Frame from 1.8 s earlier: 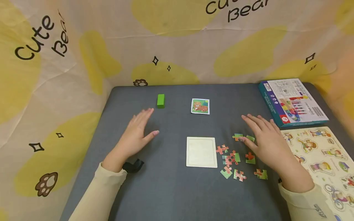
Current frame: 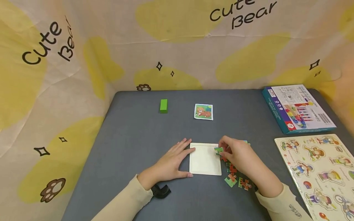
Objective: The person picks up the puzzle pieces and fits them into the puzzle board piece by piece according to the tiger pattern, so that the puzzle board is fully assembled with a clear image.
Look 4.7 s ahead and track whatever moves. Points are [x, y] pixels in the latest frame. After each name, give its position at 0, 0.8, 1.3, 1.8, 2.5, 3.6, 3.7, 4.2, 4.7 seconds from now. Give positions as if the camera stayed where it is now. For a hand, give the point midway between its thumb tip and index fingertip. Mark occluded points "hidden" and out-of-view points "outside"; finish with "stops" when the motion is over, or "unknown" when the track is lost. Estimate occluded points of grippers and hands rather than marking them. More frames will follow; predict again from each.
green corner puzzle piece with dark leaves: [219, 150] [212, 151] stops
green edge puzzle piece with orange tab: [243, 144] [243, 144] [243, 144] [243, 144] [243, 144] [228, 148] [222, 148] [204, 151] [204, 151]
right hand: [218, 152] [209, 167] [208, 167] [210, 162] [241, 144] [226, 150] [221, 149] [206, 151] [212, 155]

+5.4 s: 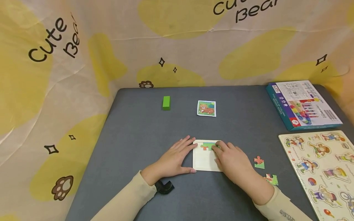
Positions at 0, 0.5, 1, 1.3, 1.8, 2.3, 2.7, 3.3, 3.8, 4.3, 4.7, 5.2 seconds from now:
orange and green corner puzzle piece: [259, 162] [259, 162] [259, 163] [259, 163] [259, 163] [243, 144] [225, 141] [217, 160] [217, 163] stops
right hand: [212, 155] [220, 151] [253, 158] [253, 161] [256, 163] [239, 145] [222, 140] [214, 161] [214, 163] [215, 164] [218, 172] [225, 166]

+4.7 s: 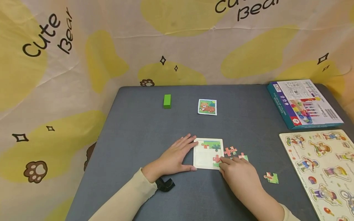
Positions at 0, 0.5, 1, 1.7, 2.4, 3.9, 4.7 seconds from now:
edge puzzle piece with tiger legs and grass: [243, 157] [243, 158] [243, 159] [238, 151] [223, 143] [208, 163] [208, 162]
right hand: [219, 170] [225, 164] [239, 161] [236, 151] [220, 145] [210, 163] [213, 171]

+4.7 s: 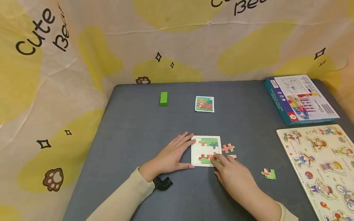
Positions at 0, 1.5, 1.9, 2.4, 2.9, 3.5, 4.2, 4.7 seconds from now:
orange cross-shaped puzzle piece: [228, 148] [227, 148] [226, 149] [216, 142] [208, 148] [206, 150] stops
right hand: [211, 168] [227, 150] [227, 151] [213, 142] [203, 149] [203, 151] [204, 153] [202, 155]

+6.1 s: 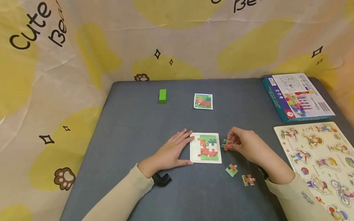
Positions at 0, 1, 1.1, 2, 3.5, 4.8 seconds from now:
orange and teal edge puzzle piece: [227, 145] [213, 135] [213, 135] [213, 146] stops
light green corner puzzle piece with orange tip: [232, 170] [232, 170] [232, 170] [232, 170] hidden [208, 145]
right hand: [226, 146] [214, 137] [214, 136] [211, 146] [215, 162] [205, 148]

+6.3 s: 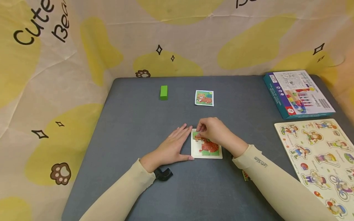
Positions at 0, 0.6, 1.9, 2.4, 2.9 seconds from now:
edge puzzle piece with tiger face: [246, 176] hidden [247, 175] [233, 163] [215, 145]
right hand: [196, 135] [196, 139] [246, 179] [230, 165] [213, 147]

